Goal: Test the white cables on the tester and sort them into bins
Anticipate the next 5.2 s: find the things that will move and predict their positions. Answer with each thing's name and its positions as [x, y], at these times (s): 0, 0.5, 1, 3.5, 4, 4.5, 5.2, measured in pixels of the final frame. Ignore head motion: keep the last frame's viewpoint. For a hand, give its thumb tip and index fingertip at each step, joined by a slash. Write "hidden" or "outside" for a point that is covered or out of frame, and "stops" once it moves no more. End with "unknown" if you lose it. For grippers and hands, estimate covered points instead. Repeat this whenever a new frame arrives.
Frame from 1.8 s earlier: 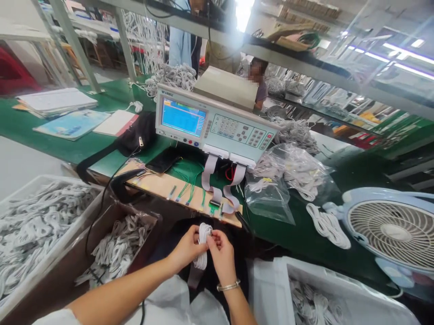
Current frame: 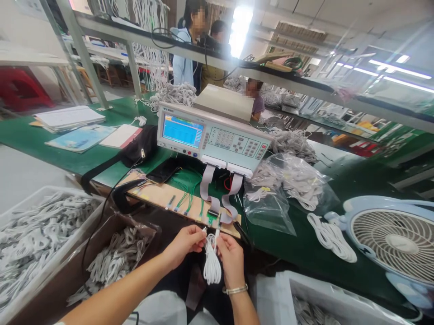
coiled white cable: hidden hidden hidden hidden outside [196, 262] [211, 260]
coiled white cable: hidden hidden hidden hidden outside [218, 302] [223, 292]
left hand: [206, 232]/[202, 237] [211, 233]/[206, 237] [207, 225]/[212, 233] unknown
right hand: [217, 235]/[215, 235] [224, 243]/[220, 241] [222, 236]/[219, 239] outside outside [224, 258]/[217, 264] [214, 260]/[212, 254]

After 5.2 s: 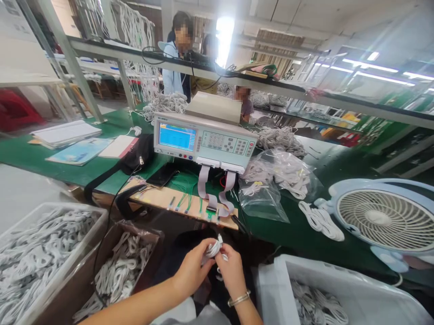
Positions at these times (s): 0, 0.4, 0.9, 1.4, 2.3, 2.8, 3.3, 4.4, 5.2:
coiled white cable: [212, 250] [220, 249] [216, 240] [215, 243] [213, 240] [215, 234] [203, 250] hidden hidden
coiled white cable: [226, 276] [228, 271] [222, 260] [227, 265] [220, 264] hidden hidden [207, 257] [217, 244]
left hand: [214, 263]/[218, 245] [215, 245]/[220, 245] [204, 223]/[203, 228] [210, 225]/[205, 231] [209, 222]/[210, 227] [210, 213]/[215, 223] [209, 263]/[209, 229] [213, 244]/[215, 238] [206, 226]/[206, 230]
right hand: [215, 250]/[214, 246] [218, 234]/[215, 233] [217, 226]/[215, 225] [218, 233]/[217, 231] [217, 231]/[215, 227] unknown

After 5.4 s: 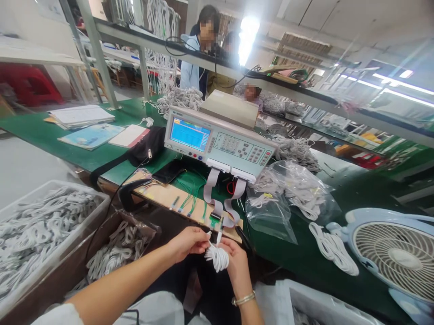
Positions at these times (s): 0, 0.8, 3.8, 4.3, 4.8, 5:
right hand: [218, 242]/[216, 239] [220, 246]/[219, 240] outside outside outside outside/[245, 320]

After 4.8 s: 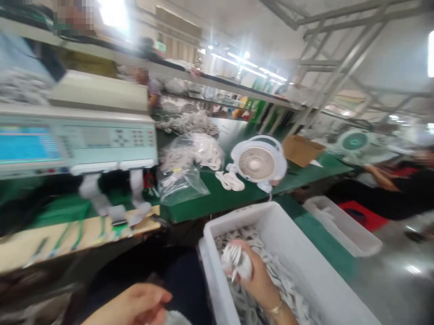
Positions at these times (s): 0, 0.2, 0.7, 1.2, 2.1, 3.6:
coiled white cable: [231, 260] [124, 324] [96, 284] [108, 271] [108, 256] [96, 266]
coiled white cable: [243, 266] [152, 313] [138, 282] [140, 282] [130, 268] [131, 276]
left hand: [166, 285]/[166, 295] [147, 273]/[157, 290] [103, 265]/[120, 254] [122, 265]/[117, 238] [108, 238]/[107, 247] [104, 236]/[112, 243]
right hand: [229, 268]/[229, 245] [157, 293]/[138, 286] [125, 256]/[131, 244] [133, 246]/[133, 248] [124, 231]/[125, 232] [116, 240]/[122, 243]

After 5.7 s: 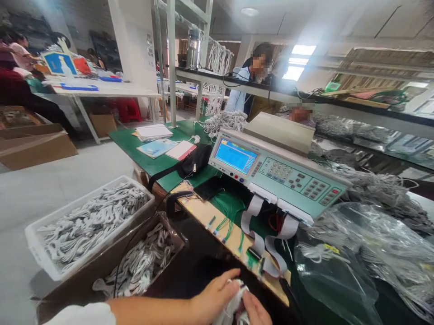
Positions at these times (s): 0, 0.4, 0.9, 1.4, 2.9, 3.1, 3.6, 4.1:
coiled white cable: [229, 304] [147, 272] hidden hidden hidden hidden hidden hidden
coiled white cable: hidden outside [238, 317] [237, 324] [242, 315] [244, 319] [245, 313] [247, 300]
left hand: [241, 289]/[242, 273] outside/[217, 315] [250, 313]/[248, 304] [247, 304]/[249, 300] [250, 279]/[245, 289] [250, 279]/[245, 287] [249, 271]/[251, 284] [252, 265]/[255, 279]
right hand: [243, 289]/[235, 289] [241, 290]/[234, 289] [253, 319]/[253, 297] [251, 313]/[254, 309] [261, 308]/[257, 297] [260, 303]/[255, 294] [261, 296]/[256, 290] [258, 280]/[251, 279]

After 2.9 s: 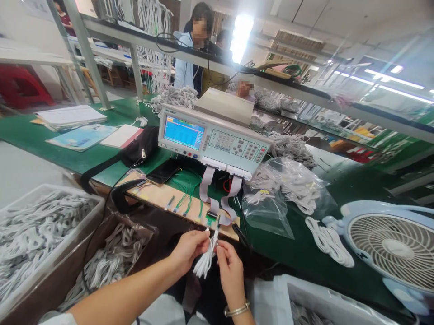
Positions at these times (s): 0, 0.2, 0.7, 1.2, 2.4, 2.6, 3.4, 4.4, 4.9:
coiled white cable: [205, 259] [208, 261] [208, 257] [210, 247] hidden hidden hidden hidden hidden
coiled white cable: hidden hidden hidden hidden hidden hidden [207, 267] [212, 258] [212, 251]
coiled white cable: hidden hidden hidden hidden hidden hidden [232, 306] [226, 289] [218, 270]
left hand: [210, 232]/[207, 240] [209, 232]/[207, 239] [208, 226]/[211, 235] [210, 221]/[214, 230] unknown
right hand: [219, 248]/[217, 242] [218, 245]/[216, 240] [219, 240]/[216, 238] [216, 230]/[213, 232] unknown

